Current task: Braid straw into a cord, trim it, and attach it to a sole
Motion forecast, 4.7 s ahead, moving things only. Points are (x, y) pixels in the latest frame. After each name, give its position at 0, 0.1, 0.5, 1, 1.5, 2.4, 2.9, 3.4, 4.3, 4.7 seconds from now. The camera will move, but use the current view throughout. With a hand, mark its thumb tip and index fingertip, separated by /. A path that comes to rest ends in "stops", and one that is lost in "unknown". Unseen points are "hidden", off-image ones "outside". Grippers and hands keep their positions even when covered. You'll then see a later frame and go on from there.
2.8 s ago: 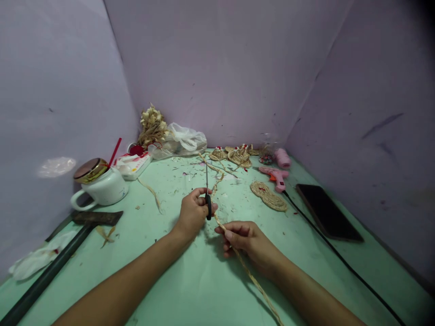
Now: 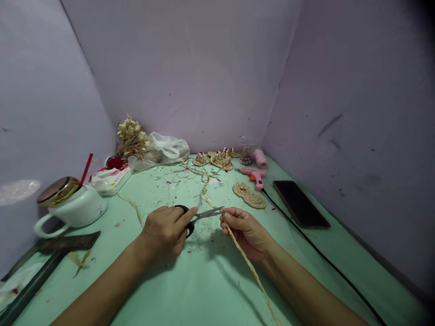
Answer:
black-handled scissors: (195, 217) (194, 216) (195, 216) (194, 216) (183, 208) (182, 204) (184, 203) (193, 213) (200, 227) (194, 217)
braided straw cord: (229, 229) (229, 229) (230, 228) (230, 227) (210, 241) (202, 246) (204, 243) (215, 226) (219, 234) (218, 230)
left hand: (184, 226)/(197, 210) (182, 225)/(196, 210) (181, 224)/(196, 209) (180, 226)/(196, 212) (194, 212)/(189, 204) (196, 212)/(187, 201) (198, 212)/(188, 202) (192, 227)/(195, 213) (182, 236)/(202, 219) (183, 227)/(196, 217)
right hand: (223, 217)/(223, 212) (223, 216)/(223, 212) (223, 214)/(224, 210) (224, 213)/(225, 210) (207, 247)/(205, 239) (202, 249)/(194, 246) (199, 252)/(203, 248) (210, 231)/(213, 227) (212, 237)/(210, 231) (213, 235)/(214, 228)

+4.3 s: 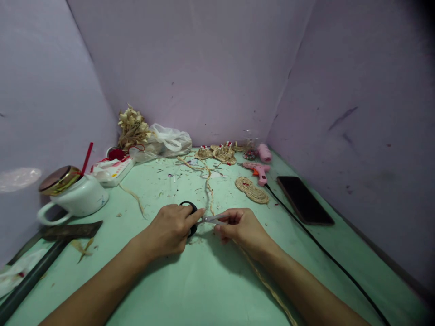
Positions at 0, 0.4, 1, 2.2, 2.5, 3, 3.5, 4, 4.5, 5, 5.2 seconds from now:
black-handled scissors: (201, 220) (195, 209) (194, 203) (198, 216) (193, 202) (195, 204) (198, 211) (197, 211) (191, 197) (197, 210) (197, 209)
braided straw cord: (221, 227) (220, 223) (220, 221) (221, 220) (222, 218) (224, 218) (225, 218) (224, 218) (226, 227) (224, 214) (228, 210)
left hand: (184, 228)/(204, 212) (185, 219)/(198, 210) (189, 218)/(197, 207) (184, 228)/(202, 210) (185, 216)/(197, 203) (185, 219)/(196, 200) (186, 223)/(199, 204) (183, 220)/(199, 205) (183, 210)/(194, 194) (184, 222)/(197, 204) (183, 222)/(196, 205)
right hand: (214, 230)/(212, 224) (215, 228)/(216, 221) (217, 224)/(211, 214) (214, 220)/(216, 229) (218, 218)/(214, 215) (221, 219)/(215, 211) (221, 216)/(216, 208) (221, 216)/(218, 211) (221, 221)/(212, 215) (222, 214)/(218, 210) (229, 212)/(223, 207)

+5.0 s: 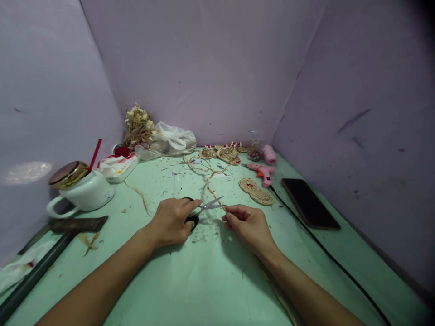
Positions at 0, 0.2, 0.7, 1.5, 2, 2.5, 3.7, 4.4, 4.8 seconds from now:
left hand: (188, 221)/(201, 203) (187, 220)/(200, 204) (188, 220)/(202, 204) (186, 217)/(201, 203) (188, 221)/(204, 206) (186, 211)/(198, 198) (188, 215)/(201, 203) (193, 223)/(205, 204) (193, 226)/(205, 204)
right hand: (226, 214)/(222, 210) (233, 212)/(227, 206) (236, 210)/(229, 209) (237, 210)/(229, 208) (237, 211)/(228, 208) (232, 210)/(228, 203) (228, 219)/(225, 210) (225, 211)/(222, 210) (222, 214)/(216, 208)

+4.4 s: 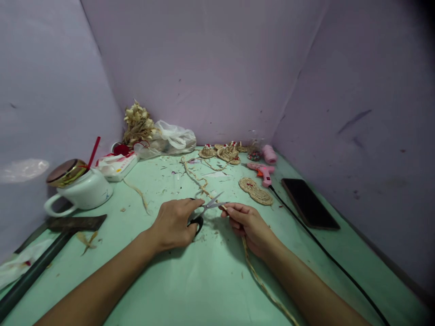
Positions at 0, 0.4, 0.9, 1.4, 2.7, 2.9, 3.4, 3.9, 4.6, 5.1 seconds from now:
black-handled scissors: (203, 209) (203, 210) (201, 215) (189, 191) (200, 213) (200, 211) (193, 198) (199, 207) (200, 210) (199, 211)
braided straw cord: (229, 215) (228, 215) (226, 219) (224, 217) (223, 220) (222, 220) (228, 227) (227, 220) stops
left hand: (193, 223)/(204, 203) (193, 225)/(205, 203) (187, 226)/(204, 208) (186, 207)/(193, 194) (184, 224)/(203, 210) (185, 220)/(201, 211) (185, 209)/(194, 197) (188, 220)/(201, 203) (186, 221)/(203, 205) (183, 222)/(202, 211)
right hand: (225, 210)/(222, 209) (222, 213)/(216, 207) (220, 219)/(214, 214) (221, 217)/(218, 213) (219, 221)/(216, 217) (219, 220)/(217, 218) (223, 222)/(213, 219) (223, 219)/(221, 211) (221, 222)/(214, 211) (220, 221)/(215, 211)

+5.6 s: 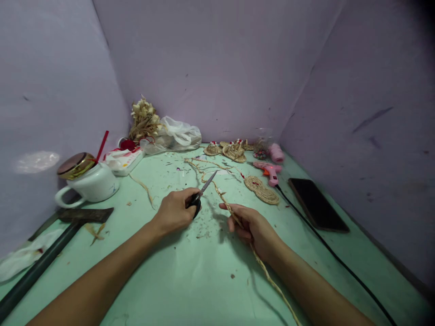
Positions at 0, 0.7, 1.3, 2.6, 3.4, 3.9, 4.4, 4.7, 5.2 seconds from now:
black-handled scissors: (200, 194) (204, 202) (205, 208) (204, 208) (208, 202) (201, 192) (207, 199) (206, 209) (206, 214)
braided straw cord: (234, 216) (234, 214) (234, 208) (233, 209) (232, 222) (219, 225) (227, 213) (228, 214) (227, 218)
left hand: (197, 205)/(201, 198) (195, 213)/(206, 202) (196, 218)/(204, 204) (192, 218)/(205, 204) (201, 214)/(211, 202) (213, 204)/(205, 191) (209, 213)/(209, 199) (196, 221)/(210, 204) (193, 225)/(212, 207)
right hand: (230, 211)/(220, 207) (232, 212)/(226, 208) (231, 208)/(228, 202) (229, 209)/(227, 203) (227, 218)/(226, 214) (215, 225)/(215, 225) (223, 213)/(222, 212) (226, 214)/(222, 210) (226, 222)/(218, 215)

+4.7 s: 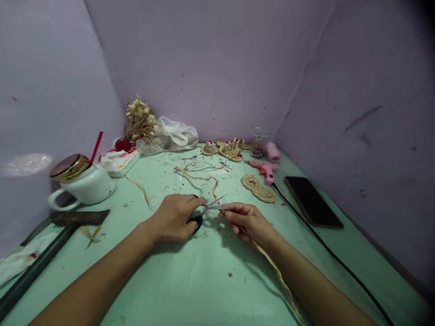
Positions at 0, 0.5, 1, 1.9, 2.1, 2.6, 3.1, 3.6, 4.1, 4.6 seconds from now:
black-handled scissors: (203, 209) (203, 214) (205, 219) (197, 195) (199, 196) (183, 179) (185, 198) (187, 219) stops
braided straw cord: (225, 213) (224, 218) (225, 221) (216, 230) (213, 233) (220, 215) (231, 205) (219, 212) (209, 217) (214, 212)
left hand: (193, 221)/(207, 204) (190, 225)/(209, 207) (190, 230)/(209, 214) (208, 204)/(201, 195) (213, 208)/(203, 193) (194, 192)/(188, 180) unknown
right hand: (222, 213)/(219, 209) (223, 222)/(215, 215) (224, 227)/(216, 220) (218, 235)/(218, 230) (215, 237)/(211, 228) (215, 219)/(219, 222) (225, 206)/(226, 207) (217, 214)/(217, 222) (210, 218)/(211, 228) (211, 211)/(214, 225)

